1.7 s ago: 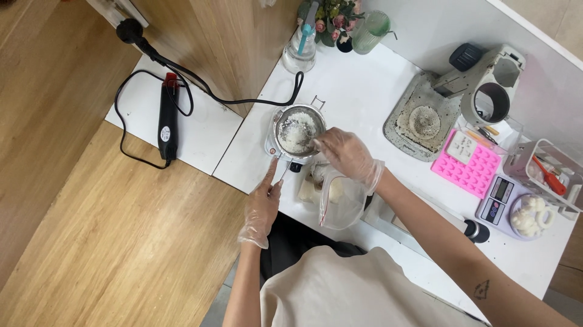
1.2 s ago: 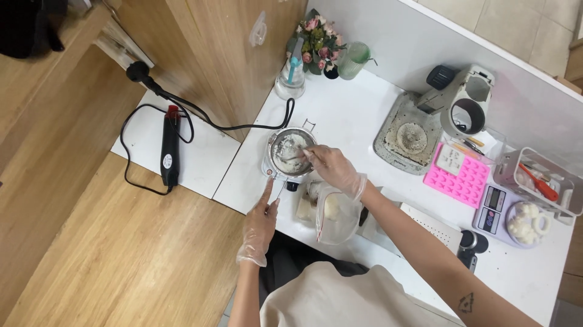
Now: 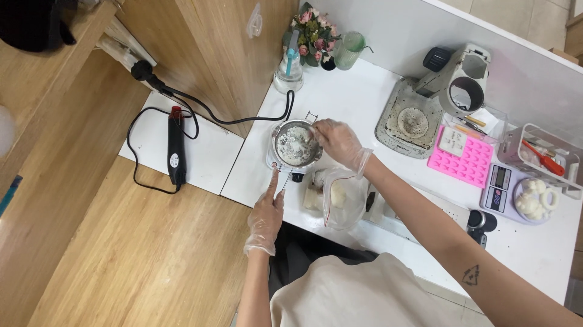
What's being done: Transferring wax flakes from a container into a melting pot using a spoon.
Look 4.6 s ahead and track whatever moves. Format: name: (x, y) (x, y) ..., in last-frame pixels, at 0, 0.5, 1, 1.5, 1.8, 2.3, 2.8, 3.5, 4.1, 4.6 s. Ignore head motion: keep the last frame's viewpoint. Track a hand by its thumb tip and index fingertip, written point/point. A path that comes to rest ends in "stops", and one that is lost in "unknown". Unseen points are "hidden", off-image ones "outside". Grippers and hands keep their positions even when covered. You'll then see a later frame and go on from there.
gold spoon: (312, 135) (305, 139) (312, 135) (295, 140) (317, 147) (315, 135) (315, 132) (309, 136) (300, 140) (297, 136)
right hand: (312, 131)/(312, 131) (307, 136)/(306, 137) (316, 134)/(315, 134) (302, 140)/(298, 137) (321, 146)/(322, 146) (318, 134)/(319, 131) (316, 133)/(319, 131) (310, 132)/(312, 136) (299, 133)/(300, 134) (302, 136)/(300, 134)

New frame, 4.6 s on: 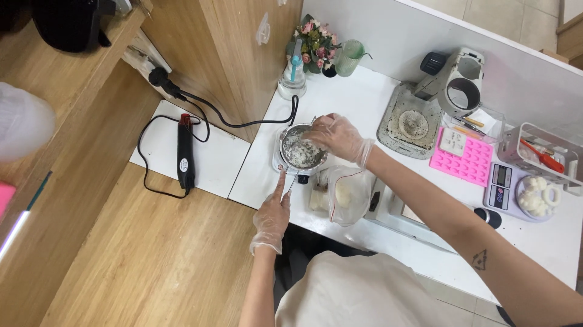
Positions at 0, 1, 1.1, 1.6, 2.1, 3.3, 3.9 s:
gold spoon: (305, 138) (306, 143) (313, 148) (317, 129) (322, 135) (309, 138) (309, 142)
right hand: (310, 138)/(308, 136) (307, 137)/(307, 140) (314, 138)/(313, 143) (316, 123)/(318, 126) (324, 135)/(325, 135) (306, 133)/(306, 136) (310, 136)/(310, 141)

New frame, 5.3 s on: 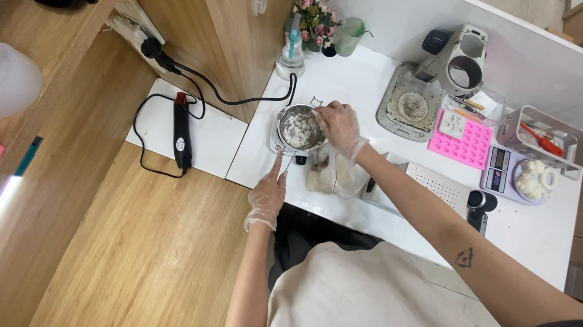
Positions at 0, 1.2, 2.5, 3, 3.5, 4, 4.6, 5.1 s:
gold spoon: (315, 116) (334, 130) (378, 154) (349, 165) (342, 165) (358, 159) (366, 142) (322, 121)
left hand: (284, 174)/(280, 152) (287, 176)/(282, 151) (311, 175)/(293, 167) (332, 192)/(323, 198) (335, 189)/(336, 177) (327, 189)/(330, 165) (321, 182)/(325, 161) (321, 184)/(325, 163)
right hand: (315, 112)/(315, 115) (345, 132)/(339, 130) (406, 140)/(394, 144) (353, 162)/(356, 163) (350, 158)/(348, 162) (373, 148)/(369, 155) (387, 122)/(384, 132) (331, 118)/(334, 117)

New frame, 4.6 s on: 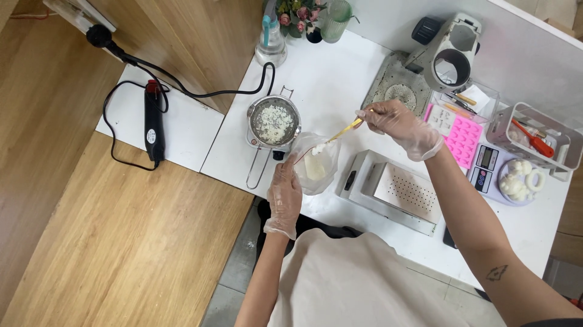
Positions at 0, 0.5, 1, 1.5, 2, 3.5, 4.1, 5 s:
gold spoon: (339, 134) (293, 110) (331, 130) (320, 152) (319, 154) (334, 145) (284, 124) (321, 155)
left hand: (293, 174)/(296, 153) (292, 176)/(296, 155) (295, 177)/(299, 156) (306, 180)/(308, 159) (304, 178)/(304, 156) (286, 182)/(286, 160) (288, 182)/(287, 159) (308, 186)/(303, 159)
right hand: (361, 114)/(358, 124) (302, 107)/(306, 106) (357, 119)/(352, 127) (323, 144)/(330, 150) (323, 151)/(329, 155) (352, 128)/(349, 138) (291, 121)/(295, 123) (320, 151)/(326, 157)

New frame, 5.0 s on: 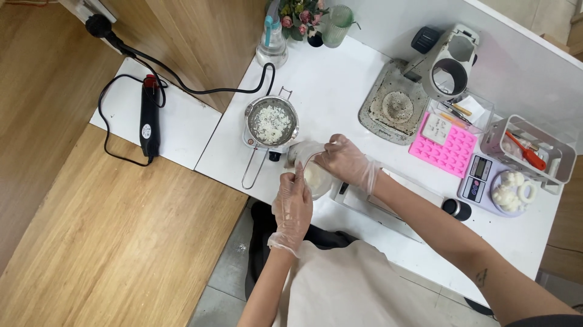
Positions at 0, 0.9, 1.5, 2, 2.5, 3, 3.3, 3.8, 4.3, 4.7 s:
gold spoon: (318, 158) (325, 158) (330, 154) (323, 130) (297, 117) (331, 135) (318, 159) (312, 161) (322, 156) (328, 153)
clear zip bag of wax flakes: (315, 172) (318, 165) (309, 167) (307, 166) (311, 168) (307, 169) (309, 168) (311, 166) (311, 167) (304, 167)
left hand: (304, 188)/(299, 161) (316, 183)/(312, 162) (293, 183)/(290, 160) (289, 182)/(285, 159) (292, 184)/(288, 160) (289, 185)/(285, 161) (296, 186)/(292, 161) (309, 182)/(307, 158) (300, 184)/(297, 161) (286, 183)/(281, 161)
right hand: (317, 154)/(322, 160) (330, 152)/(329, 155) (346, 139)/(342, 148) (338, 110)/(336, 120) (302, 116)/(304, 118) (353, 121)/(350, 127) (323, 156)/(332, 157) (316, 157)/(314, 157) (337, 145)/(332, 149) (346, 137)/(344, 145)

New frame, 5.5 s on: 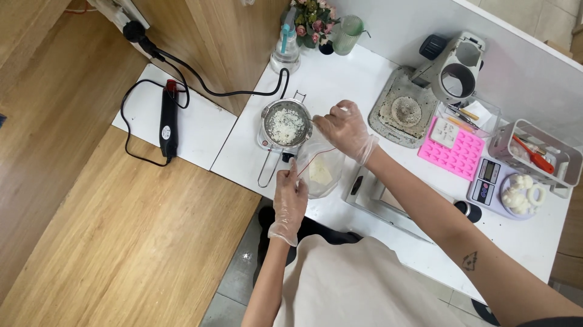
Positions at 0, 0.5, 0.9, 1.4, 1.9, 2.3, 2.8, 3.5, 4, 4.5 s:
gold spoon: (311, 121) (343, 140) (326, 160) (328, 162) (338, 158) (340, 155) (317, 117) (342, 146) (325, 162) (332, 168)
left hand: (302, 182)/(295, 160) (300, 184)/(292, 162) (316, 186)/(311, 159) (326, 183)/(333, 171) (315, 183)/(319, 166) (300, 184)/(301, 166) (299, 185)/(300, 166) (300, 185)/(301, 166) (329, 181)/(328, 163) (326, 184)/(326, 165)
right hand: (315, 118)/(317, 120) (369, 130)/(365, 136) (331, 157)/(335, 161) (332, 159)/(329, 159) (352, 149)/(347, 157) (359, 142)/(357, 150) (340, 102)/(337, 115) (366, 135)/(364, 142) (326, 162)/(331, 160) (341, 165)/(337, 167)

